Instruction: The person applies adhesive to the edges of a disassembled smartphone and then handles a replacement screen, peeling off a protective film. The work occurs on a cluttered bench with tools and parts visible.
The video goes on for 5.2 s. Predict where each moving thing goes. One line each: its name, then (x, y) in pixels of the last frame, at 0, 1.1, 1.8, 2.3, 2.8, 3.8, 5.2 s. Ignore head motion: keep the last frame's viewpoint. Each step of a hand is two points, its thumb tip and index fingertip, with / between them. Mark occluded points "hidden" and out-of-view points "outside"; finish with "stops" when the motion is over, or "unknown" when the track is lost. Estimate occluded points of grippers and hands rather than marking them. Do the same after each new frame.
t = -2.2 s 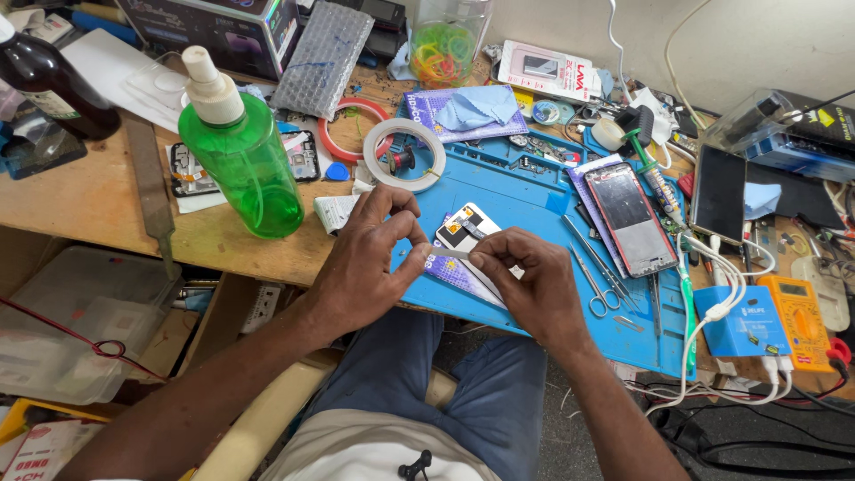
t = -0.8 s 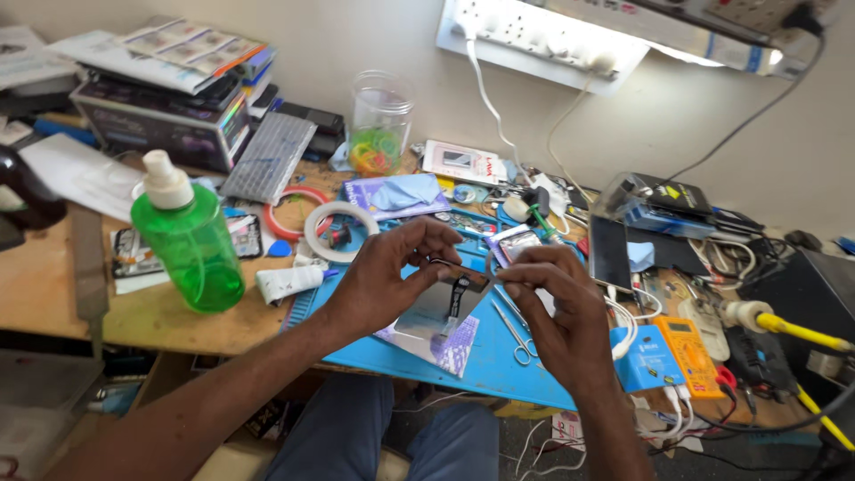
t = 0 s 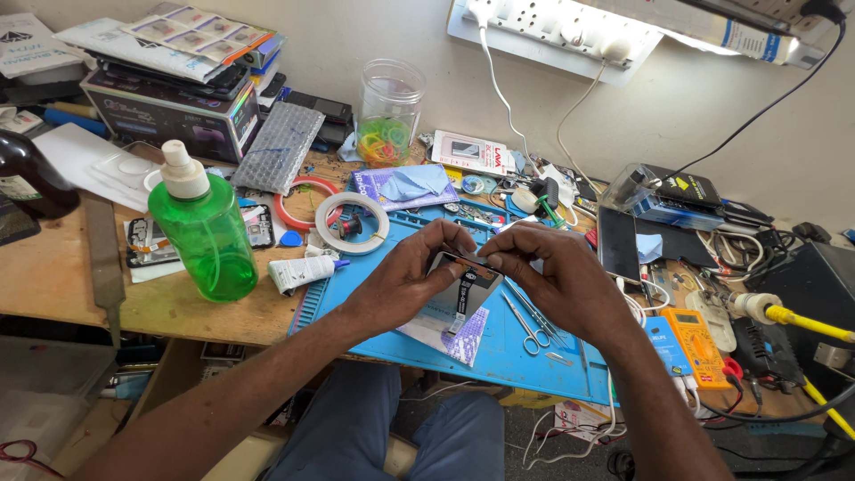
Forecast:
left hand: (462, 271)/(472, 251) (465, 266)/(464, 251) (463, 266)/(466, 255) (454, 250)/(463, 250) stops

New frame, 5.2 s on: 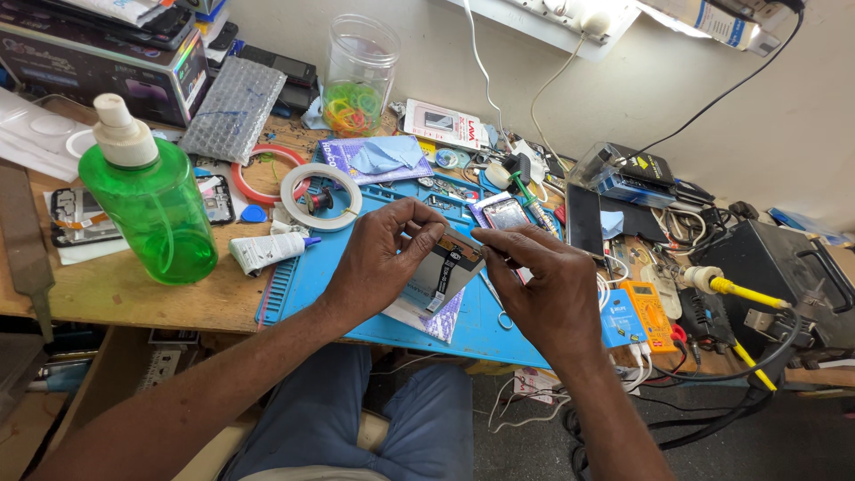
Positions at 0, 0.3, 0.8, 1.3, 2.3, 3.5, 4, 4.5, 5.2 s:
right hand: (485, 251)/(477, 228) (484, 250)/(481, 227) (490, 246)/(489, 223) (480, 236)/(477, 230) (482, 248)/(487, 245) (480, 256)/(487, 250) (482, 260)/(489, 254) stops

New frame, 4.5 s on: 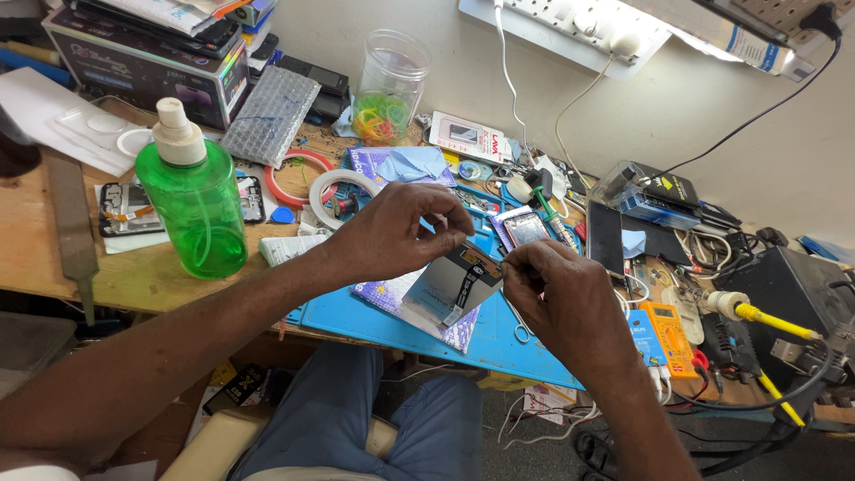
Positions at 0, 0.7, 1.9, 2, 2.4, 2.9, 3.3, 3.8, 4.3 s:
right hand: (505, 274)/(512, 266) (504, 273)/(513, 267) (511, 272)/(511, 265) (513, 268)/(509, 262) (504, 268)/(505, 261) (511, 268)/(513, 265) (509, 268)/(509, 259) (520, 259)/(517, 249) (506, 260)/(505, 258)

